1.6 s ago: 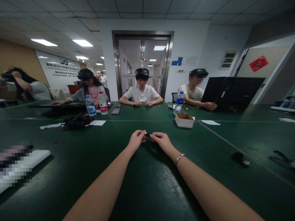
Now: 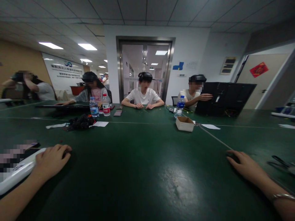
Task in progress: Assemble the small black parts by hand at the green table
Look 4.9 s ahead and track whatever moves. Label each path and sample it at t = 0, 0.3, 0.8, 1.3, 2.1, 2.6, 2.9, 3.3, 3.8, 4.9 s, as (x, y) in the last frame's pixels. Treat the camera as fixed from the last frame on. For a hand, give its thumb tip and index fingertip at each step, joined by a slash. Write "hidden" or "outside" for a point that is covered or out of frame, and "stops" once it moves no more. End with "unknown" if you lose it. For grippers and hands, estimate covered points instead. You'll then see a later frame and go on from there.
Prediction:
small black plug with metal tip: (67, 150) (64, 152) (57, 156) stops
small black plug with metal tip: (233, 156) (208, 149) (149, 139) (159, 137) (150, 139) (150, 138) (149, 136) stops
left hand: (68, 153)/(70, 153) (80, 149)/(86, 145) (150, 144)/(147, 134) (157, 145)/(159, 143) (145, 136)/(146, 136) (146, 135)/(146, 136) (146, 135)/(146, 135) (147, 135)/(146, 134) (147, 134)/(146, 135) (145, 132)/(143, 137)
right hand: (227, 156)/(223, 153) (207, 151)/(204, 145) (152, 138)/(149, 135) (160, 130)/(158, 130) (147, 142)/(149, 138) (147, 141)/(147, 138) (148, 139)/(148, 136) (149, 136)/(149, 134) (149, 137)/(149, 133) (149, 140)/(149, 133)

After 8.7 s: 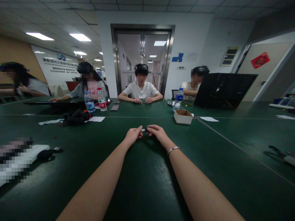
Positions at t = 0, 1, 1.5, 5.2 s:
small black plug with metal tip: (146, 130) (146, 129) (146, 129) (237, 149)
left hand: (143, 127)/(143, 132) (145, 128)/(144, 132) (143, 126)/(143, 132) (134, 142)/(135, 139)
right hand: (147, 129)/(147, 127) (148, 128)/(147, 127) (147, 128)/(147, 127) (229, 143)/(234, 148)

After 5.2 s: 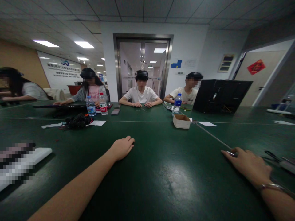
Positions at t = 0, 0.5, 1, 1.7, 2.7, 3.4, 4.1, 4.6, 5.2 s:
small black plug with metal tip: (233, 154) (231, 154) (238, 158) stops
left hand: (133, 146)/(135, 144) (145, 146)/(146, 146) (141, 136)/(144, 140) (138, 128)/(140, 130) (140, 132)/(143, 133) (143, 133)/(141, 132) (143, 133)/(141, 133) (143, 134)/(142, 132) (143, 131)/(143, 136)
right hand: (226, 148)/(231, 153) (221, 149)/(231, 150) (191, 145)/(191, 137) (141, 138)/(139, 134) (145, 138)/(142, 135) (144, 138)/(143, 134) (145, 138)/(143, 134) (145, 136)/(145, 132) (147, 130)/(147, 132)

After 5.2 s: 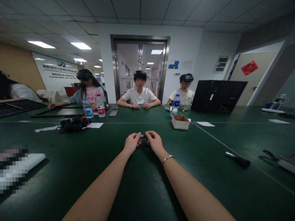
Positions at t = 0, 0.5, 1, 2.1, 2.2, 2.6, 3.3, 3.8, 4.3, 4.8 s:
left hand: (142, 133)/(141, 137) (142, 133)/(141, 135) (142, 133)/(141, 136) (143, 136)/(142, 136) (144, 138)/(142, 135) (143, 135)/(142, 140) (144, 137)/(143, 136) (143, 134)/(142, 140) stops

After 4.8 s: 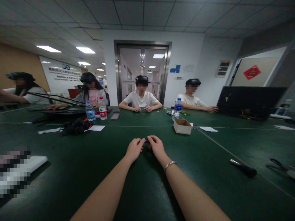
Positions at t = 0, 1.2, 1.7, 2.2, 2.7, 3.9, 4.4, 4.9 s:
small black plug with metal tip: (147, 141) (145, 141) (146, 140) (125, 133) (57, 153) (58, 157) (58, 158) (55, 159)
small black plug with metal tip: (244, 168) (244, 168) (244, 168) (244, 168) (236, 162) (148, 143) stops
left hand: (144, 139)/(144, 144) (143, 137)/(143, 145) (145, 136)/(147, 134) (126, 137)/(127, 134) (59, 157)/(60, 156) (59, 159)/(58, 158) stops
right hand: (148, 136)/(147, 138) (145, 139)/(146, 138) (147, 134)/(144, 141) (154, 137)/(149, 140) (225, 158)/(231, 157) (147, 144)/(147, 144) stops

